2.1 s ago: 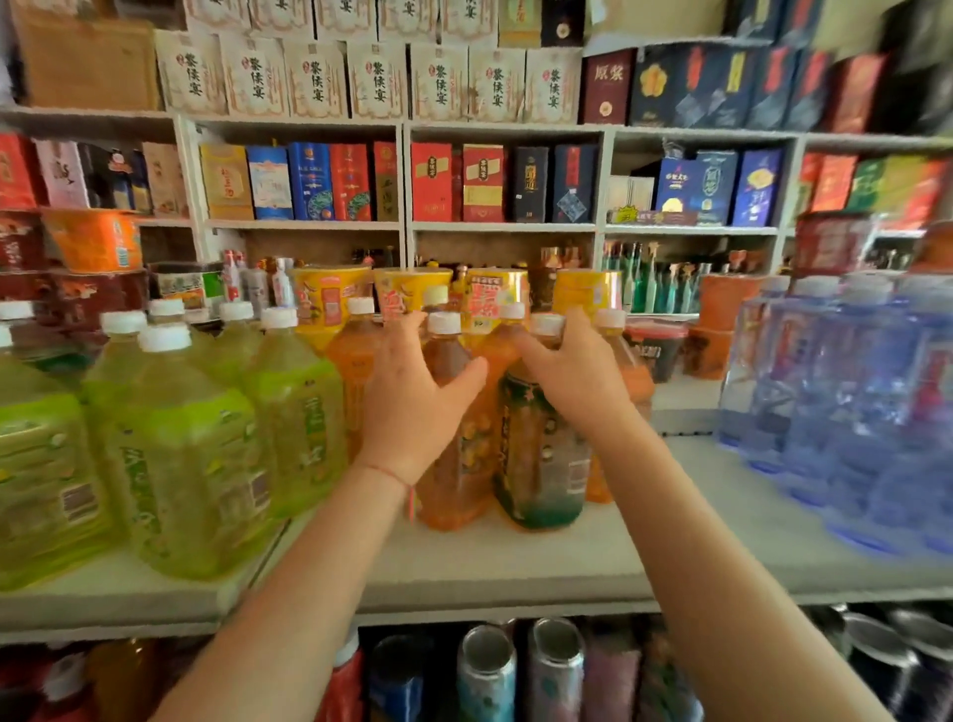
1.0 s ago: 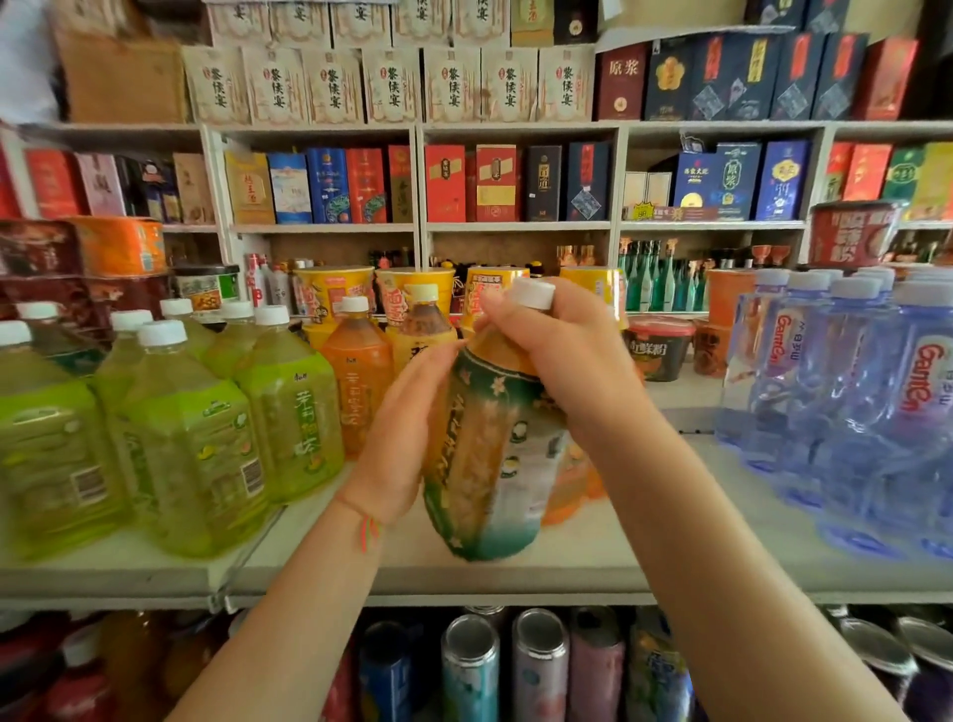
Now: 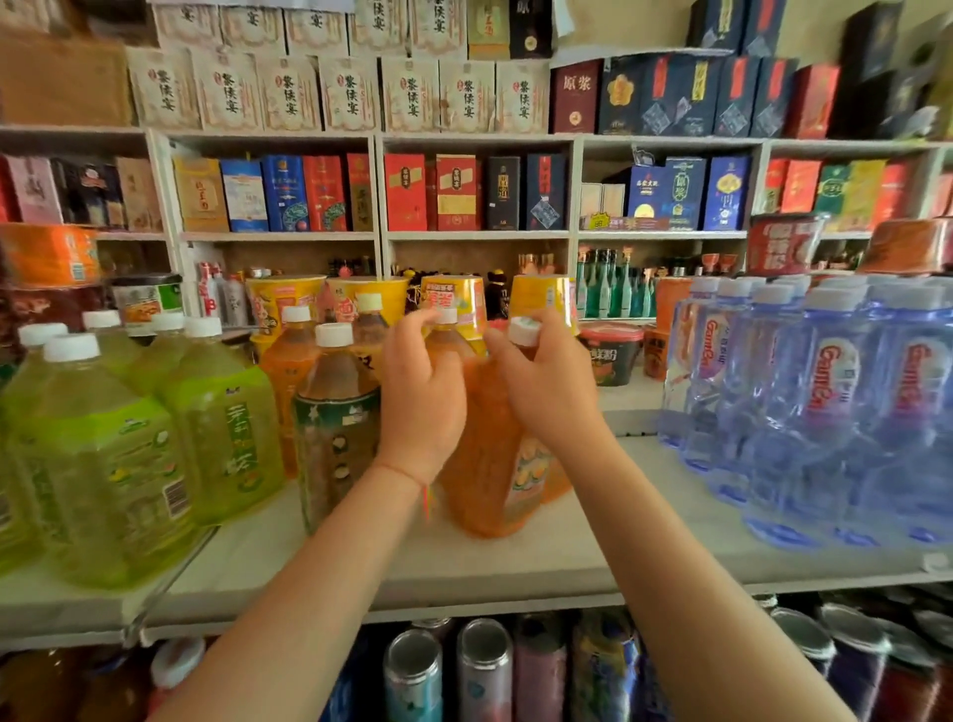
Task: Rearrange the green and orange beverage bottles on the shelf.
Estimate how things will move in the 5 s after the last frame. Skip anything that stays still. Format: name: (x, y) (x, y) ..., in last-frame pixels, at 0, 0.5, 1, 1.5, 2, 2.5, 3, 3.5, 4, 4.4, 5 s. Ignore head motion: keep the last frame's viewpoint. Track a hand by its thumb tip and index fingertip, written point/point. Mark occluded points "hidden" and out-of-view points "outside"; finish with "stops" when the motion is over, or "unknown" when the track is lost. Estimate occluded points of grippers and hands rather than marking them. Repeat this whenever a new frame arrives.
dark green tea bottle: (338, 435) (338, 435) (338, 435) (338, 435) (238, 456) (228, 455) (220, 463) (251, 458) (304, 437) (324, 412) (324, 412)
orange drink bottle: (503, 439) (647, 422) (632, 408) (634, 394) stops
orange drink bottle: (445, 390) (464, 406) (490, 441) (556, 446) stops
orange drink bottle: (290, 380) (290, 380) (290, 380) (290, 380) (290, 380) (296, 371) (321, 405) (333, 406) (398, 410) (433, 451) (536, 452)
yellow tea bottle: (371, 339) (371, 339) (371, 339) (371, 339) (371, 339) (371, 339) (371, 339) (371, 339) (399, 376) (419, 401) (444, 434)
left hand: (450, 345)/(454, 310) (468, 319)/(453, 319) (505, 329)/(493, 359) (437, 350)/(377, 314) (297, 400)/(203, 314) (277, 409)/(168, 320) (278, 414)/(195, 314) (302, 409)/(220, 312) (352, 387)/(274, 312) (409, 366)/(417, 354) (460, 406)/(446, 391)
right hand: (488, 324)/(507, 326) (619, 303)/(638, 307) (615, 298)/(636, 274) (546, 294)/(535, 296) (338, 336)/(329, 311) (290, 329)/(284, 295) (313, 334)/(321, 327) (320, 335)/(320, 322) (377, 286)/(367, 277) (427, 330)/(414, 323) (523, 270)/(506, 257)

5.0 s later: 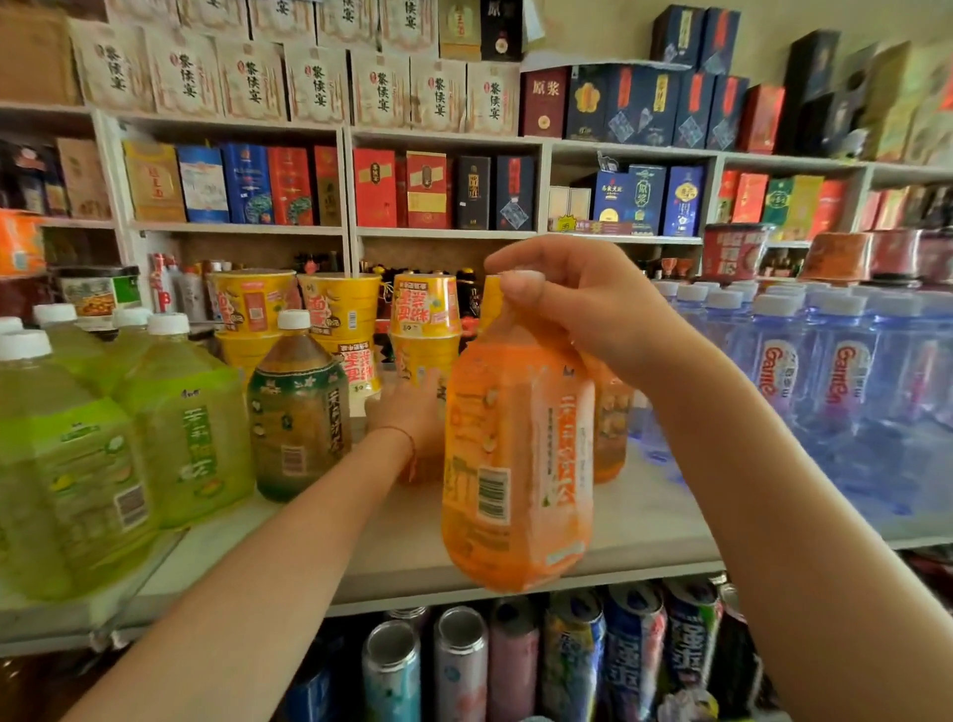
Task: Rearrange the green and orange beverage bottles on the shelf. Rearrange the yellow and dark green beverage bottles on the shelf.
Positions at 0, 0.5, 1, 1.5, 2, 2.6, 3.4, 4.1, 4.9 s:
orange drink bottle: (518, 447) (619, 450) (670, 438) (646, 435) (685, 440) hidden hidden hidden hidden
yellow tea bottle: (421, 432) (412, 390) (437, 413) (444, 414) (382, 393) outside outside outside hidden
left hand: (437, 404)/(423, 390) (457, 392)/(353, 368) (489, 397)/(393, 329) (489, 364)/(419, 317) (390, 314)/(333, 269) outside outside outside outside
right hand: (505, 275)/(489, 263) (588, 295)/(572, 293) (631, 295)/(621, 298) (617, 326)/(605, 324) (530, 325)/(523, 302) outside outside outside outside

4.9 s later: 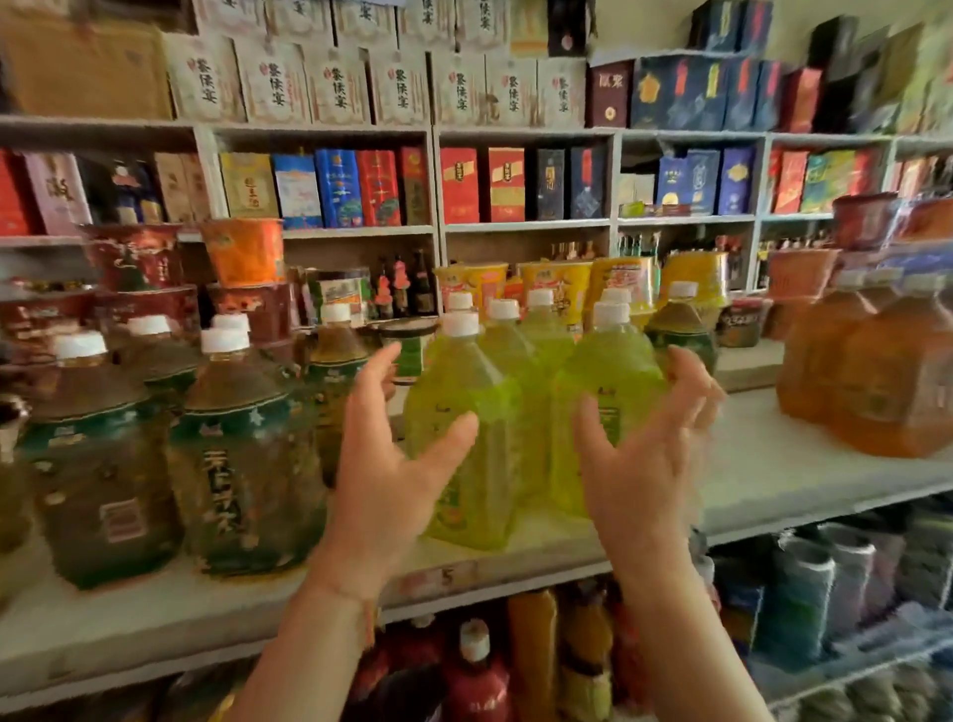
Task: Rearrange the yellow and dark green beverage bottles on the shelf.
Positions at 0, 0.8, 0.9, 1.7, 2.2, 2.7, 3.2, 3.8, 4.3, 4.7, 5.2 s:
dark green tea bottle: (681, 345) (681, 345) (672, 370) (695, 355) (546, 376) (413, 432) (447, 420) (469, 419) (469, 419) hidden hidden
light green tea bottle: (462, 436) (517, 435) (521, 434) (526, 428) (616, 419) (616, 419) (616, 419) hidden hidden hidden hidden
dark green tea bottle: (97, 469) (97, 469) (97, 469) (97, 469) (97, 469) (97, 469) (139, 451) stops
left hand: (484, 419)/(417, 346) (594, 382)/(503, 362) (607, 380)/(505, 364) (607, 383)/(525, 355) (389, 390)/(402, 371) (237, 428)/(207, 376) (166, 460)/(68, 399) outside outside outside outside
right hand: (583, 393)/(661, 351) (667, 345)/(720, 316) (643, 354)/(708, 308) (735, 285)/(767, 244) (577, 291)/(609, 217) (333, 398)/(402, 341) (312, 403)/(399, 351) (181, 432)/(169, 433) outside outside outside

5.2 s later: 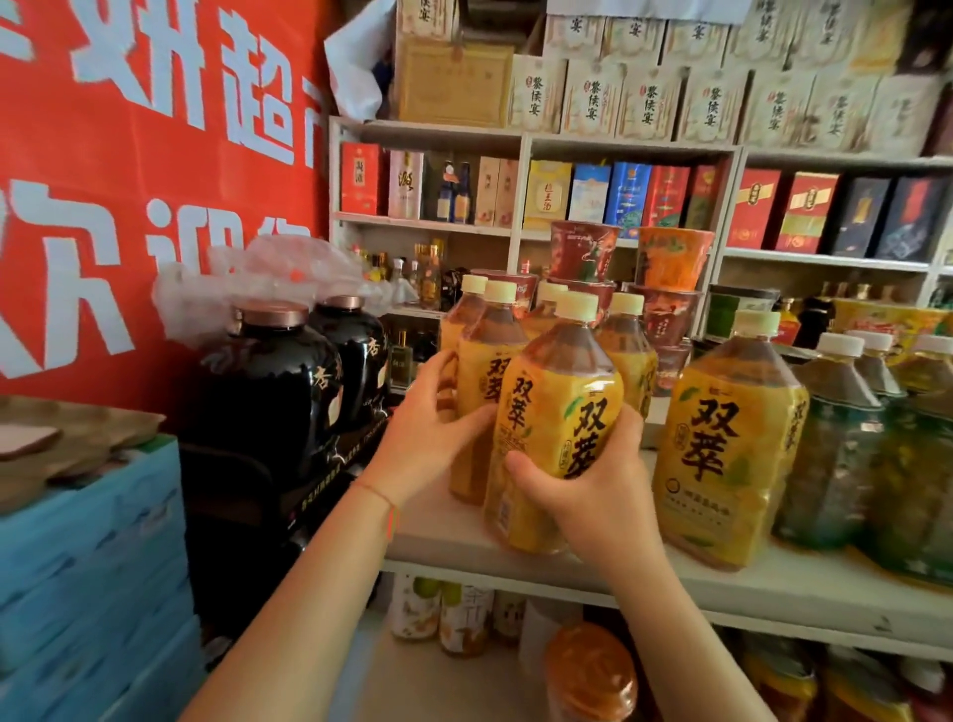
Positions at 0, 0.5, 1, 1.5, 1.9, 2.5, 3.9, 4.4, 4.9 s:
yellow tea bottle: (554, 432) (606, 437) (634, 438) (669, 436) stops
yellow tea bottle: (485, 390) (493, 403) (503, 411) (557, 413) (543, 416) (544, 411) (462, 428) (444, 419) (448, 419)
yellow tea bottle: (462, 330) (462, 330) (462, 330) (462, 330) (464, 373) (460, 374) hidden hidden hidden
left hand: (502, 406)/(468, 347) (520, 399)/(472, 363) (553, 429)/(476, 376) (573, 440)/(519, 375) (459, 351)/(460, 312) (489, 332)/(434, 287) (436, 339)/(469, 366) (397, 338)/(460, 373) (444, 337)/(439, 299)
right hand: (504, 460)/(592, 396) (541, 452)/(671, 404) (567, 450)/(699, 428) (614, 452)/(671, 398) (518, 343)/(543, 330) (522, 339)/(544, 334) (467, 289)/(477, 239) (506, 383)/(464, 387) (605, 337)/(612, 291)

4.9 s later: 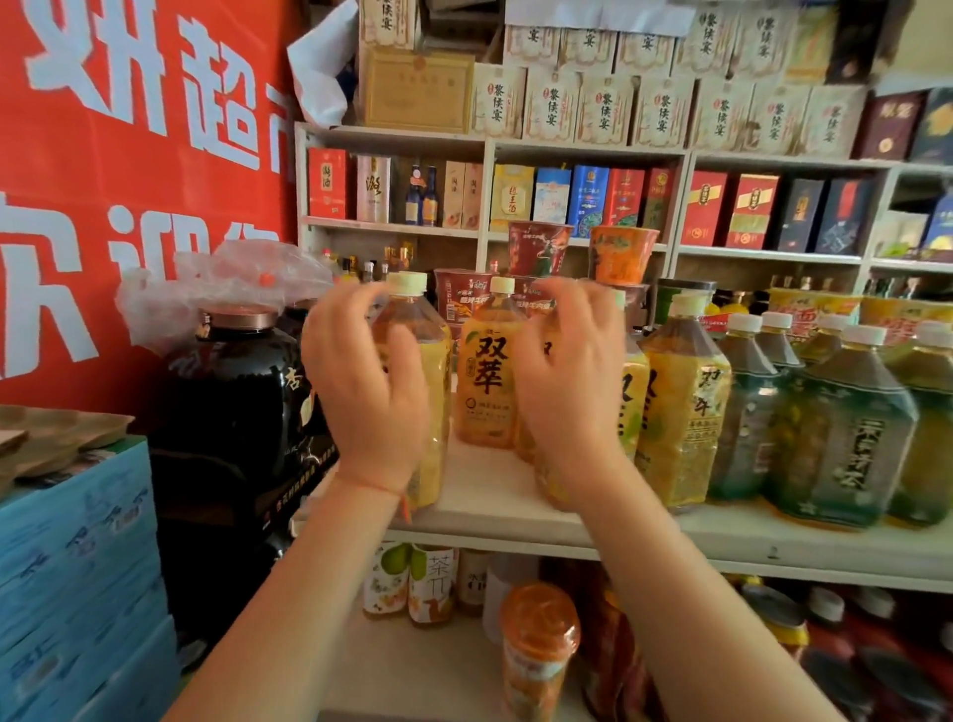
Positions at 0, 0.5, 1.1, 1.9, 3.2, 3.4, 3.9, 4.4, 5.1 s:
yellow tea bottle: (682, 405) (682, 405) (682, 405) (682, 405) (682, 405) (682, 405) (682, 405) (677, 413) (707, 426)
yellow tea bottle: (599, 409) (598, 413) (603, 414) (591, 411) (530, 408) stops
yellow tea bottle: (491, 365) (491, 365) (491, 365) (501, 359) (549, 352) (558, 351) stops
yellow tea bottle: (536, 387) (551, 362) hidden hidden (614, 358) (614, 358) (614, 358) (614, 358) (606, 362)
left hand: (393, 321)/(388, 289) (534, 359)/(535, 330) (573, 346)/(600, 366) (529, 351)/(490, 302) (475, 345)/(500, 350) (487, 342)/(526, 359) (504, 342)/(557, 348) (658, 380)/(638, 344) (617, 357)/(586, 311)
right hand: (534, 318)/(541, 279) (552, 353)/(559, 319) (577, 355)/(568, 323) (560, 353)/(567, 331) (512, 317)/(502, 280) (596, 328)/(611, 300) (600, 358)/(544, 372) (646, 369)/(708, 333) (730, 394)/(722, 345)

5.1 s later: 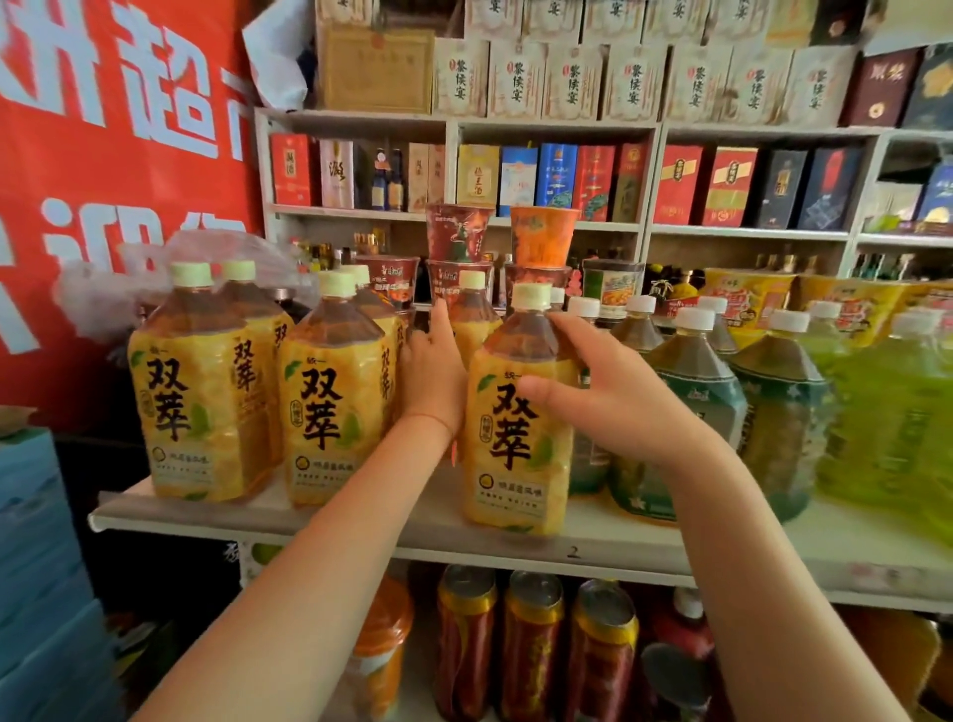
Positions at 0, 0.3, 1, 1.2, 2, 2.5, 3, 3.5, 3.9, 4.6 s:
yellow tea bottle: (521, 417) (526, 415) (515, 415) (489, 410) (467, 400) stops
dark green tea bottle: (587, 402) (587, 402) (587, 402) (587, 402) (587, 402) (580, 398) (601, 416) (644, 424) (656, 422) (697, 413)
dark green tea bottle: (685, 417) (685, 417) (685, 417) (685, 417) (685, 417) (675, 422) (734, 419) (734, 413) (742, 413) (775, 414)
left hand: (463, 345)/(437, 297) (474, 343)/(452, 297) (468, 364)/(443, 333) (430, 349)/(469, 353) (438, 352)/(441, 325) (624, 379)/(553, 328) (667, 377)/(592, 344) (682, 384)/(646, 373) (695, 381)/(643, 363) (712, 384)/(672, 376)
right hand: (522, 383)/(526, 332) (505, 383)/(544, 312) (499, 371)/(524, 306) (469, 361)/(503, 305) (477, 372)/(486, 360) (628, 381)/(694, 303) (699, 384)/(717, 334) (710, 373)/(710, 344) (739, 346)/(714, 343) (731, 342)/(755, 321)

